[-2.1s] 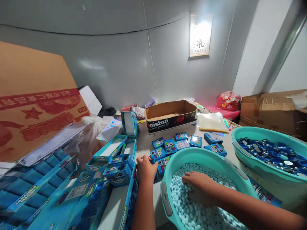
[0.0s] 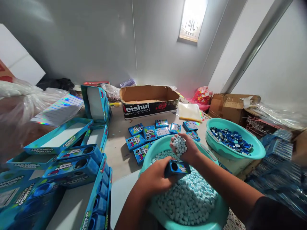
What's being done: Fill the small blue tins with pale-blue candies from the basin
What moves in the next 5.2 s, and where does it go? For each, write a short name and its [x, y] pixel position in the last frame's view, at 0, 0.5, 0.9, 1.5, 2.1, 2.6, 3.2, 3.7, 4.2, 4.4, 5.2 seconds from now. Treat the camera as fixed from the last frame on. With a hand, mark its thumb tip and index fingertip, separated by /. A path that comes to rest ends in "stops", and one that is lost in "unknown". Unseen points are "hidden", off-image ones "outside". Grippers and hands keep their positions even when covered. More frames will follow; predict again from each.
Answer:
small blue candy tin: [177, 169] [172, 167] [172, 165] [170, 165] [172, 166] [171, 167] [171, 167] [174, 163] [172, 165] [171, 165] [168, 159]
handful of pale-blue candies: [179, 146] [180, 147] [180, 147] [179, 151] [178, 149] [177, 153] [176, 155] hidden hidden hidden hidden
left hand: [179, 177]/[177, 169] [177, 175]/[177, 166] [177, 173]/[175, 166] [177, 172]/[176, 164] [177, 174]/[175, 162] [177, 175]/[177, 161] [176, 175]/[177, 164] [175, 172]/[174, 164] [175, 173]/[175, 165] [176, 173]/[176, 162] [168, 163]/[167, 156]
right hand: [177, 134]/[177, 136] [177, 134]/[176, 136] [181, 135]/[181, 138] [179, 136]/[177, 140] [178, 138]/[178, 144] [178, 140]/[178, 145] [179, 139]/[182, 153] [180, 147]/[179, 151] [177, 159]/[176, 162] [173, 160]/[170, 162] [171, 196]/[171, 179]

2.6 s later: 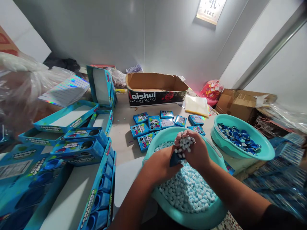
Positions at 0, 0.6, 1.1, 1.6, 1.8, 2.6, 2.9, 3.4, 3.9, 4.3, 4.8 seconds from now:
small blue candy tin: [175, 158] [175, 159] [178, 155] [176, 156] [174, 156] [172, 149] [172, 148] [172, 151] [174, 156] stops
handful of pale-blue candies: hidden hidden hidden hidden hidden hidden [179, 166] [180, 138] [185, 139] [181, 141] [179, 149]
left hand: [180, 166]/[182, 153] [180, 166]/[181, 156] [179, 163]/[178, 155] [179, 164]/[179, 156] [180, 164]/[180, 154] [173, 154]/[171, 147] [172, 154]/[170, 147] [173, 157]/[174, 148] [179, 163]/[178, 151] [177, 162]/[175, 156] [177, 164]/[175, 155]
right hand: [187, 132]/[186, 138] [188, 131]/[190, 146] [187, 139]/[186, 143] [181, 151]/[180, 153] [178, 152]/[174, 153] [172, 184]/[172, 169] [174, 170]/[172, 170] [179, 126]/[177, 132] [184, 127]/[183, 130] [181, 129]/[179, 133] [176, 136]/[177, 141]

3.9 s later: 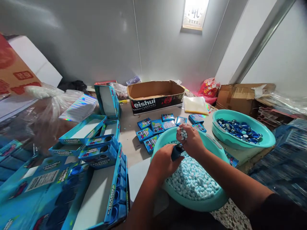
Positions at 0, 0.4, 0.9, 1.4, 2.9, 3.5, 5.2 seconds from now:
small blue candy tin: [177, 151] [177, 152] [176, 152] [176, 151] [174, 151] [164, 146] [134, 172]
handful of pale-blue candies: [183, 135] [180, 137] [179, 144] [175, 143] hidden hidden hidden
left hand: [181, 157]/[180, 147] [180, 157]/[178, 152] [180, 158]/[178, 151] [178, 155]/[175, 144] [179, 154]/[176, 146] [167, 150]/[161, 139] [82, 213]/[83, 201]
right hand: [181, 124]/[181, 127] [178, 126]/[178, 131] [175, 133]/[177, 137] [176, 137]/[177, 145] [175, 147]/[173, 147] [184, 137]/[180, 136] [182, 186]/[169, 173]

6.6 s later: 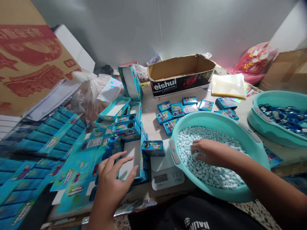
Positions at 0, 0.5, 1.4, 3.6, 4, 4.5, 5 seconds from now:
small blue candy tin: [153, 148] [153, 148] [153, 148] [153, 148] [153, 149] [200, 137] [209, 138]
right hand: [196, 156]/[194, 157] [195, 155]/[193, 155] [178, 143]/[176, 145] [183, 140]/[180, 142] [156, 154]/[151, 141] [200, 124]/[197, 121] [201, 127]/[203, 131]

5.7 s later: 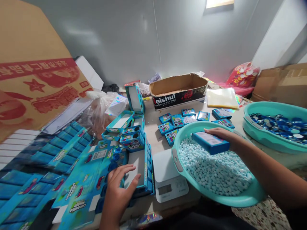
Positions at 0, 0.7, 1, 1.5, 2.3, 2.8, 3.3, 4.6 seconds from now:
small blue candy tin: [210, 142] [168, 157] [163, 163] stops
right hand: [203, 130]/[206, 138] [176, 150]/[181, 147] [168, 169]/[171, 167] unknown

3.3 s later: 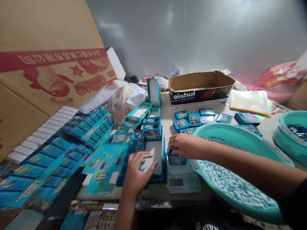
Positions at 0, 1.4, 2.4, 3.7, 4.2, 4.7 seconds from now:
left hand: [154, 161]/[153, 158] [155, 160]/[153, 158] [154, 161]/[153, 158] [155, 160]/[153, 157] [155, 162]/[152, 159] [172, 168]/[165, 151]
right hand: [173, 153]/[174, 153] [213, 163]/[212, 164] [204, 150]/[202, 148] [211, 153]/[208, 151] [209, 155]/[209, 154] [210, 155]/[206, 152]

